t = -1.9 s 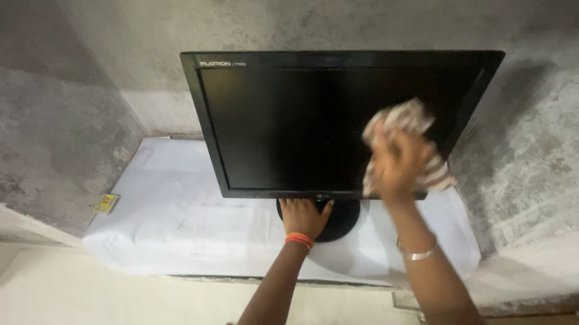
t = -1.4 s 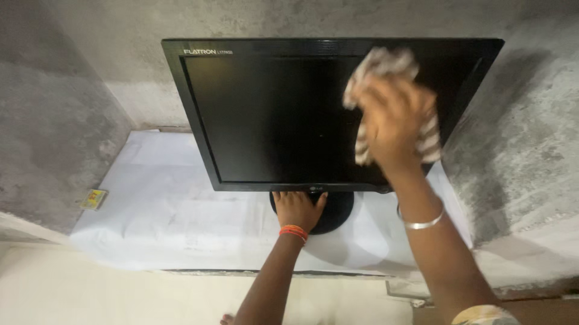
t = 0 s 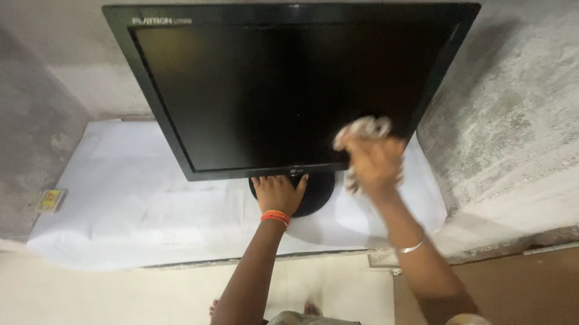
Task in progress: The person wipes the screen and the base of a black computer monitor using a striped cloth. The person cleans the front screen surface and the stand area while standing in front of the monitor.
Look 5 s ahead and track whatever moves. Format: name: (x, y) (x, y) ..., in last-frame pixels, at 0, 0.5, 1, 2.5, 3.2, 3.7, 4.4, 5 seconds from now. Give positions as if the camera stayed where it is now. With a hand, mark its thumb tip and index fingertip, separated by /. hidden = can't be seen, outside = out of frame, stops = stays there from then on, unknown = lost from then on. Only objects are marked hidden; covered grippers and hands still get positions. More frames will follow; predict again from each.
brown and white striped cloth: (366, 149) (365, 160) (385, 118) (428, 59) (408, 89) (206, 125) (382, 117) (286, 68)
right hand: (347, 140)/(348, 137) (344, 143)/(350, 147) (357, 106)/(363, 112) (403, 64)/(412, 43) (359, 105)/(392, 69) (175, 164)/(162, 119) (332, 135)/(353, 100) (229, 98)/(246, 38)

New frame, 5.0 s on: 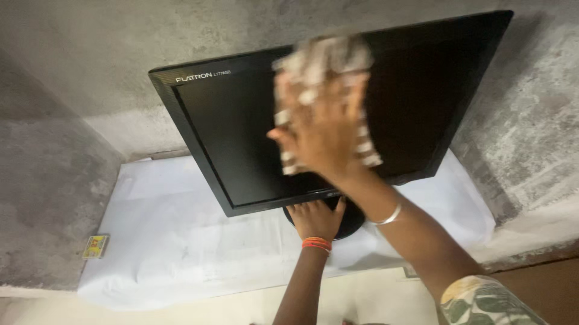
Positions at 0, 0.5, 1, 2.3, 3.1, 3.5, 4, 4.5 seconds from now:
brown and white striped cloth: (326, 101) (280, 183) (430, 126) (391, 61) (438, 146) (436, 137) (440, 136) (437, 182)
right hand: (270, 136)/(285, 79) (262, 212)/(249, 185) (382, 152)/(404, 123) (350, 17)/(362, 22) (452, 123)/(450, 120) (457, 103)/(455, 97) (464, 100)/(459, 99) (445, 171)/(444, 164)

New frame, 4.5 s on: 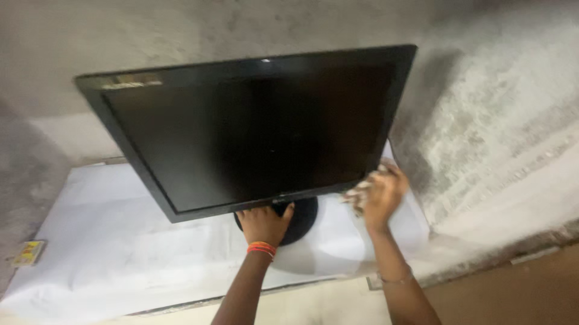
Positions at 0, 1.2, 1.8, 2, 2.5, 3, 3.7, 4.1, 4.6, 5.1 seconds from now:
brown and white striped cloth: (371, 188) (311, 154) (193, 97) (131, 109) (172, 189) (314, 168) (214, 177) (291, 125) (344, 136) (232, 184)
right hand: (377, 177)/(377, 171) (289, 164)/(306, 125) (147, 111)/(151, 57) (79, 118)/(73, 75) (162, 219)/(139, 198) (294, 195)/(290, 165) (193, 213)/(172, 177) (257, 152)/(253, 111) (309, 143)/(331, 109) (211, 211)/(199, 175)

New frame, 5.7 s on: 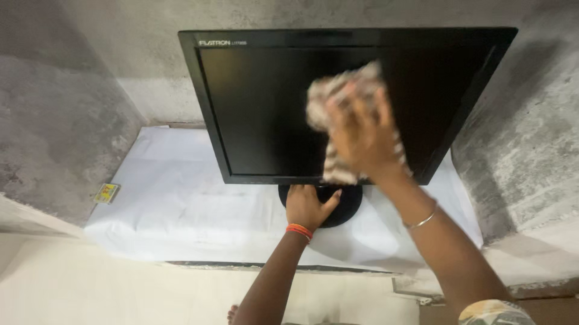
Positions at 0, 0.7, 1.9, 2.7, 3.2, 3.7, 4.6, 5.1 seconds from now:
brown and white striped cloth: (353, 119) (378, 122) (385, 124) (369, 165) (357, 144) (270, 147) (414, 107) (265, 96)
right hand: (333, 125)/(333, 98) (354, 128)/(367, 101) (348, 136)/(357, 100) (345, 181)/(338, 153) (323, 153)/(338, 116) (238, 168)/(222, 135) (379, 106)/(429, 66) (219, 108)/(231, 56)

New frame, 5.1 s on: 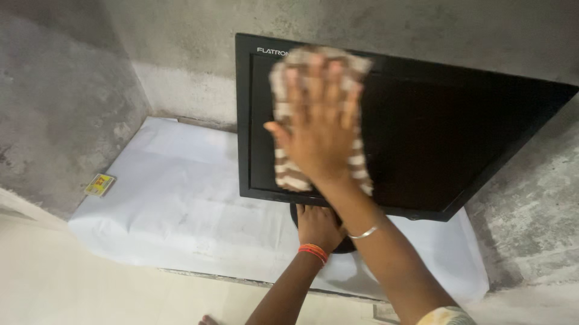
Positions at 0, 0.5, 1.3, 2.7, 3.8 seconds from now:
brown and white striped cloth: (319, 117) (278, 173) (478, 168) (368, 101) (445, 214)
right hand: (263, 120)/(297, 71) (240, 191)/(233, 152) (440, 162)/(485, 133) (325, 63)/(353, 36) (466, 194)/(488, 184)

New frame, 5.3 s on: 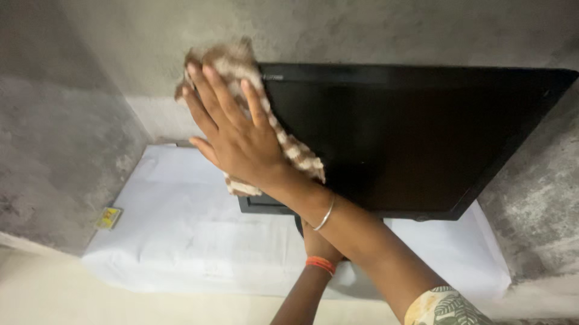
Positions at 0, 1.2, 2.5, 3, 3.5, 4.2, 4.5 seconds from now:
brown and white striped cloth: (249, 122) (411, 183) (371, 233) (379, 252) (355, 251) (350, 250) (393, 257)
left hand: (350, 221)/(335, 200) (356, 220)/(334, 211) (338, 216)/(332, 213) (338, 218)/(330, 210) (311, 223)/(304, 206) (319, 224)/(310, 209) (321, 221)/(314, 207)
right hand: (191, 144)/(190, 92) (362, 185)/(397, 154) (359, 193)/(359, 191) (356, 224)/(359, 213) (319, 242)/(312, 226) (311, 238)/(310, 223) (354, 237)/(354, 224)

